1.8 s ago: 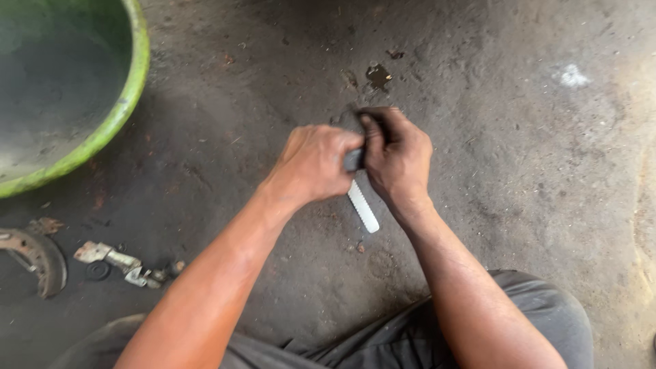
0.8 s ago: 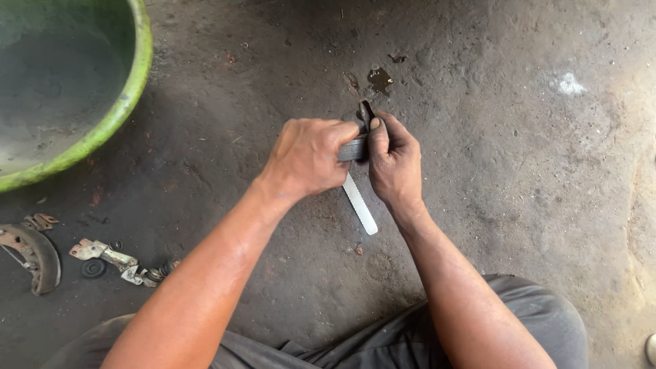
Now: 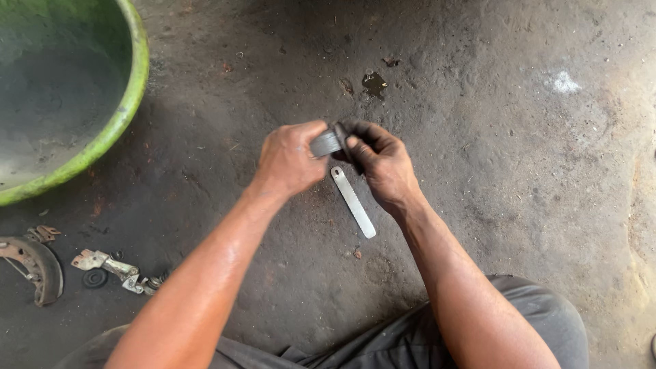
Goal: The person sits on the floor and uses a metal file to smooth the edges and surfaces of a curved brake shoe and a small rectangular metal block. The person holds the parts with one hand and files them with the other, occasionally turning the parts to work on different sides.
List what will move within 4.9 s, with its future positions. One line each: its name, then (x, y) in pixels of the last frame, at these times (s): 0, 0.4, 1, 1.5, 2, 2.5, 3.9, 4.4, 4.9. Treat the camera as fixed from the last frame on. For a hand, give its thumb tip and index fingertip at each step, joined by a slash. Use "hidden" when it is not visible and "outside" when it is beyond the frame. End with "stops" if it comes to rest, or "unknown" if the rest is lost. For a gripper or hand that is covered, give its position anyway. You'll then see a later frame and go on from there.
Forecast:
curved grey brake shoe: (325, 144) (327, 148) (331, 152) (326, 135) (347, 153) (343, 161) (308, 122) (323, 144) (330, 146)
small dark folded piece: (343, 142) (344, 142) (342, 140) (346, 124) (356, 125) (348, 131) (331, 181) stops
flat serrated metal file blade: (353, 202) (353, 202) (353, 202) (353, 202) (353, 202) (353, 202) (368, 207) (391, 110) (403, 96)
left hand: (330, 153)/(331, 145) (342, 158)/(341, 145) (332, 164)/(339, 154) (323, 142)/(318, 137) (334, 163)/(344, 153) (330, 170)/(340, 158) (314, 124)/(309, 116) (322, 151)/(326, 146) (326, 153)/(323, 147)
right hand: (350, 141)/(345, 133) (349, 133)/(344, 127) (351, 135)/(347, 124) (349, 132)/(356, 110) (355, 126)/(355, 115) (352, 128)/(354, 110) (356, 191)/(370, 182) (395, 105)/(402, 85) (362, 123)/(363, 123)

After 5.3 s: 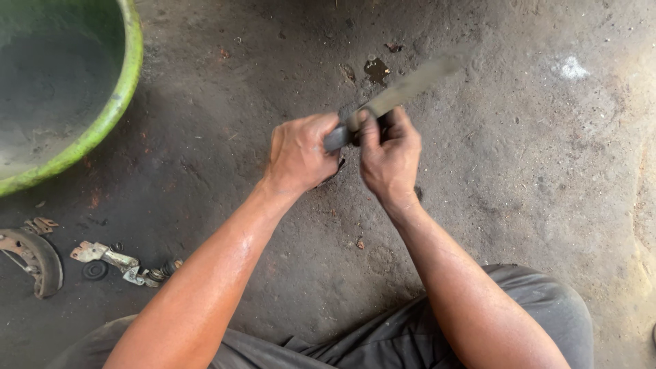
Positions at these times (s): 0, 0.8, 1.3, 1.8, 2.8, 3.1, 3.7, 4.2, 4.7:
curved grey brake shoe: (336, 138) (333, 134) (332, 139) (328, 139) (323, 127) (320, 131) (321, 124) (317, 121) (324, 118)
flat serrated metal file blade: (404, 89) (404, 91) (397, 96) (391, 105) (403, 99) (400, 96) (413, 94) (408, 108) (414, 104)
left hand: (335, 140)/(331, 142) (332, 143)/(328, 140) (331, 139)/(327, 141) (330, 133)/(329, 137) (326, 130)/(321, 126) (325, 127)/(319, 132) (321, 125)/(314, 129) (326, 123)/(319, 121) (327, 121)/(318, 125)
right hand: (365, 114)/(365, 112) (361, 119)/(361, 121) (357, 120)/(360, 123) (357, 122)/(359, 125) (356, 119)/(360, 122) (355, 121)/(358, 123) (364, 120)/(371, 126) (352, 121)/(354, 124) (355, 121)/(358, 125)

